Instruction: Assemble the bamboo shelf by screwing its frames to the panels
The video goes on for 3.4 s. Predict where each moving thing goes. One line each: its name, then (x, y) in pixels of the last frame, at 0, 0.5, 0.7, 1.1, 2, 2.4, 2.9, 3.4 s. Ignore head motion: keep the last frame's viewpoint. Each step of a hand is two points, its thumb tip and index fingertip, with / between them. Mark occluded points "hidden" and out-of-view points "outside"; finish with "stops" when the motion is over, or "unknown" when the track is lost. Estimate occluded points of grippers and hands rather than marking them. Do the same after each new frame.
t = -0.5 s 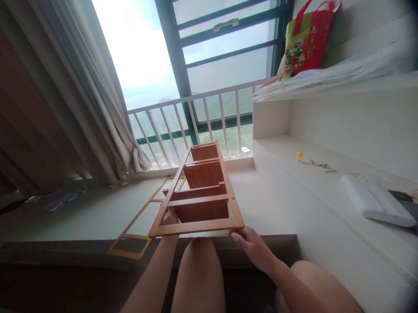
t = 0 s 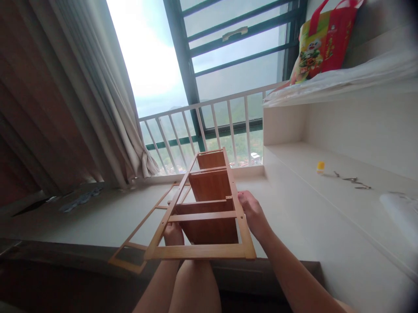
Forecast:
bamboo shelf frame with attached panels: (206, 191) (215, 188) (220, 186) (231, 180) (226, 180) stops
single bamboo panel: hidden hidden (208, 217) (224, 212) (233, 208) stops
right hand: (239, 194)/(236, 202) (236, 190)/(233, 198) (239, 188)/(237, 196) (255, 177)/(250, 186) (269, 183)/(255, 194) (269, 186)/(262, 196) (272, 187)/(260, 197) (271, 187)/(266, 198)

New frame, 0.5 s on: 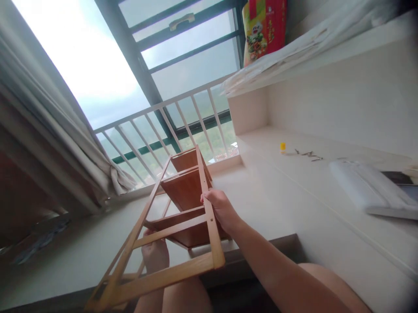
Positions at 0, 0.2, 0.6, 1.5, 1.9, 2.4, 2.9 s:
bamboo shelf frame with attached panels: (182, 196) (186, 193) (198, 182) (196, 183) stops
single bamboo panel: hidden (187, 225) (201, 215) (208, 210) stops
right hand: (204, 193)/(204, 202) (208, 190)/(208, 198) (222, 174)/(220, 183) (236, 177)/(227, 190) (238, 180)/(234, 191) (240, 180)/(232, 192) (238, 181)/(238, 192)

